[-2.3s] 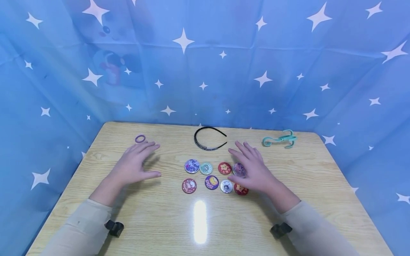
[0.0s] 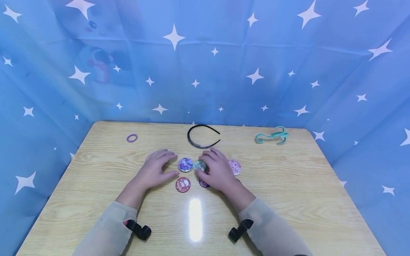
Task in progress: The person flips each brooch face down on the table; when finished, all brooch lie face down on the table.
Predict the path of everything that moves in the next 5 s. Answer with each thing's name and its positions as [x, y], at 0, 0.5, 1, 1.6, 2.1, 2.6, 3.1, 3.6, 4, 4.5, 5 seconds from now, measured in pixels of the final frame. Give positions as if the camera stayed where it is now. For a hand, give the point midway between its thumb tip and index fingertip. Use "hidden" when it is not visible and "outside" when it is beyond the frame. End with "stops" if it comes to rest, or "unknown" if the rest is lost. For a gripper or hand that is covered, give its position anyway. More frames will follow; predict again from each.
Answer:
right hand: [202, 165] [196, 166] stops

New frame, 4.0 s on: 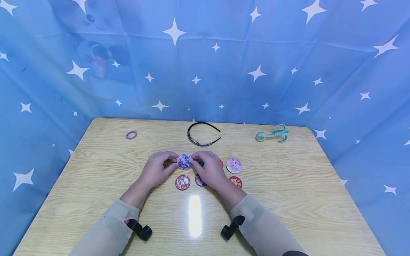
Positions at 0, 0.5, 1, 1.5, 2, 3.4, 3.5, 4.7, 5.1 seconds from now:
left hand: [183, 162] [183, 163] [184, 163] [185, 164] [186, 165] [190, 165] [192, 165] [202, 163] [201, 164]
right hand: [196, 160] [196, 161] [194, 162] [193, 162] [193, 164] [200, 162] [201, 161] [209, 165] [209, 165]

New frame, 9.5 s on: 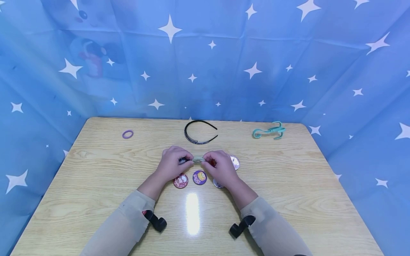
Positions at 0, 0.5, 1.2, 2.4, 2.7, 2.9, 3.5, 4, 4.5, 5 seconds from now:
left hand: [198, 162] [198, 162] [198, 160] [199, 162] [199, 162] [199, 162] [207, 165] [224, 161] [222, 163] [221, 164]
right hand: [207, 162] [207, 162] [207, 162] [204, 163] [207, 160] [210, 156] [226, 146] [236, 153] [231, 157] [226, 162]

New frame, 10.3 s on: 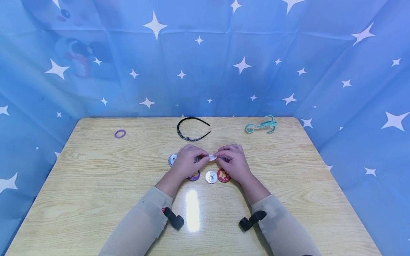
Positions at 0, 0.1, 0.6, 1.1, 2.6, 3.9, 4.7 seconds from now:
left hand: [215, 158] [214, 158] [214, 159] [213, 159] [216, 157] [225, 158] [224, 156]
right hand: [220, 158] [221, 158] [219, 159] [221, 159] [227, 155] [226, 154] [229, 152]

